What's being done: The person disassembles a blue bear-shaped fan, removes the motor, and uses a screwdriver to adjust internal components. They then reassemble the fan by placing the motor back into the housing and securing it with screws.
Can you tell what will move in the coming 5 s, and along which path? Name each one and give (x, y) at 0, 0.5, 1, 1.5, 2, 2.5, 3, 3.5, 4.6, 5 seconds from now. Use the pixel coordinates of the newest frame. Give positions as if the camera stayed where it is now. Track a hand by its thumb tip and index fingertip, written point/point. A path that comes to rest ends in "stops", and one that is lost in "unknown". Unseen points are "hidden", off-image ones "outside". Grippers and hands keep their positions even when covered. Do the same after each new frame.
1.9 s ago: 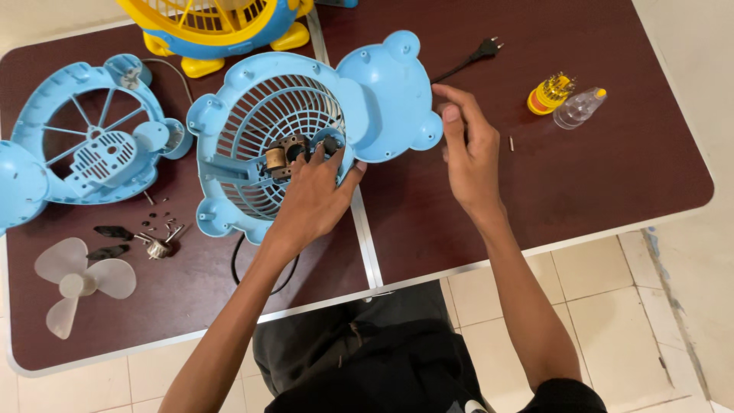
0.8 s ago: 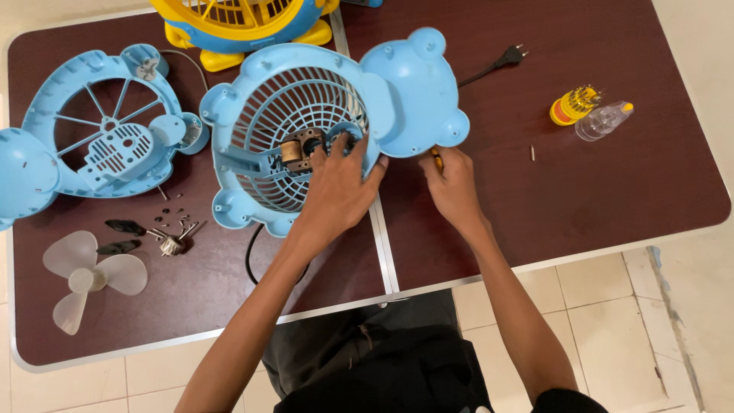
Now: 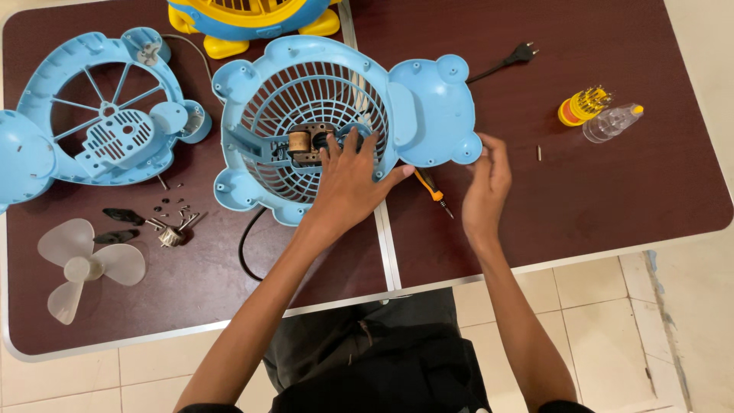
blue bear-shaped fan housing with grille: (337, 126) (341, 134) (345, 135) (345, 128) (343, 129) (347, 126) (342, 130) (354, 130) (361, 137) (365, 138)
fan motor with copper coil: (310, 145) (317, 148) (322, 151) (323, 142) (324, 133) (324, 132) (326, 138) (325, 136) (338, 151) (342, 153)
left hand: (410, 171)/(373, 132) (328, 170)/(327, 128) (328, 174)/(322, 129) (339, 165)/(327, 127) (345, 151)/(326, 114) (347, 153)/(323, 108) (340, 159)/(324, 117) (340, 157)/(313, 114) (344, 170)/(330, 137) (347, 172)/(335, 136)
right hand: (485, 147)/(472, 135) (448, 144)/(473, 117) (444, 144)/(474, 108) (443, 138)/(468, 102) (441, 134)/(470, 99) (436, 134)/(474, 96) (363, 145)/(360, 132) (369, 149)/(362, 120) (365, 155)/(372, 132) (366, 156)/(374, 138)

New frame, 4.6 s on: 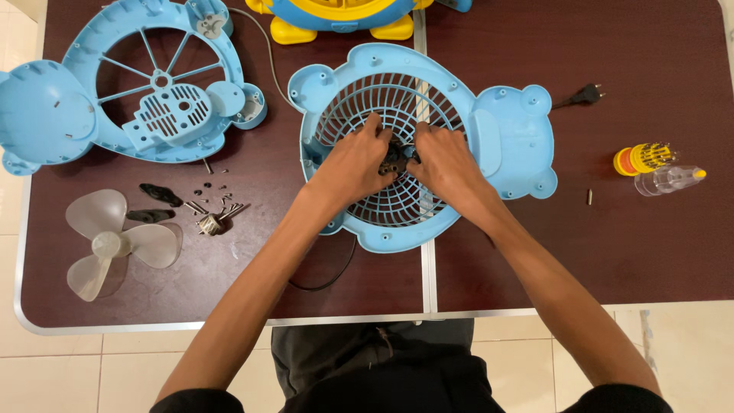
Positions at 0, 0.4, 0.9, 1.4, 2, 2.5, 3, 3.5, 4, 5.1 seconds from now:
black wire connector bundle: (412, 153) (412, 154) (412, 156) (417, 152) (421, 154) (422, 153) (422, 153) (419, 148) (421, 149) (425, 145)
left hand: (390, 177)/(382, 140) (392, 178)/(387, 140) (402, 196)/(402, 130) (402, 180)/(402, 142) (399, 177)/(410, 138) (399, 179)/(410, 135) (402, 173)/(411, 135) (411, 183)/(411, 137) (393, 187)/(398, 136) (391, 172)/(389, 104)
right hand: (413, 164)/(425, 143) (415, 166)/(426, 149) (421, 167)/(426, 146) (423, 166)/(433, 155) (420, 173)/(434, 157) (422, 170)/(435, 156) (421, 171)/(437, 153) (419, 164)/(435, 144) (420, 166)/(433, 146) (421, 164)/(428, 137)

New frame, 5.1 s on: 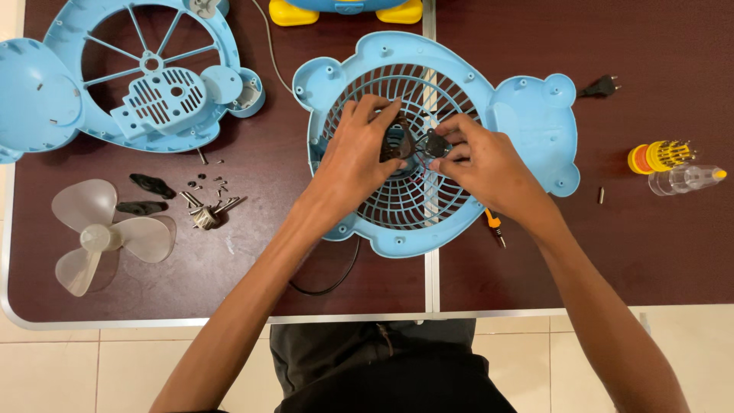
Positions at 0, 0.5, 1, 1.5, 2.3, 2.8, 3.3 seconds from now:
fan motor with copper coil: (392, 142) (388, 127) (382, 127) (377, 135) (372, 154) stops
black wire connector bundle: (435, 145) (441, 139) (449, 146) (456, 151) (451, 131) (448, 132) (431, 135)
left hand: (400, 172)/(399, 101) (403, 156)/(389, 86) (399, 158)/(388, 91) (386, 164)/(377, 96) (374, 182)/(372, 128) (374, 185)/(370, 138) (377, 180)/(380, 167)
right hand: (431, 164)/(438, 136) (436, 154)/(443, 131) (443, 163)/(448, 136) (447, 163)/(452, 145) (441, 138)/(436, 123) (427, 139)/(434, 125) (413, 140)/(412, 130)

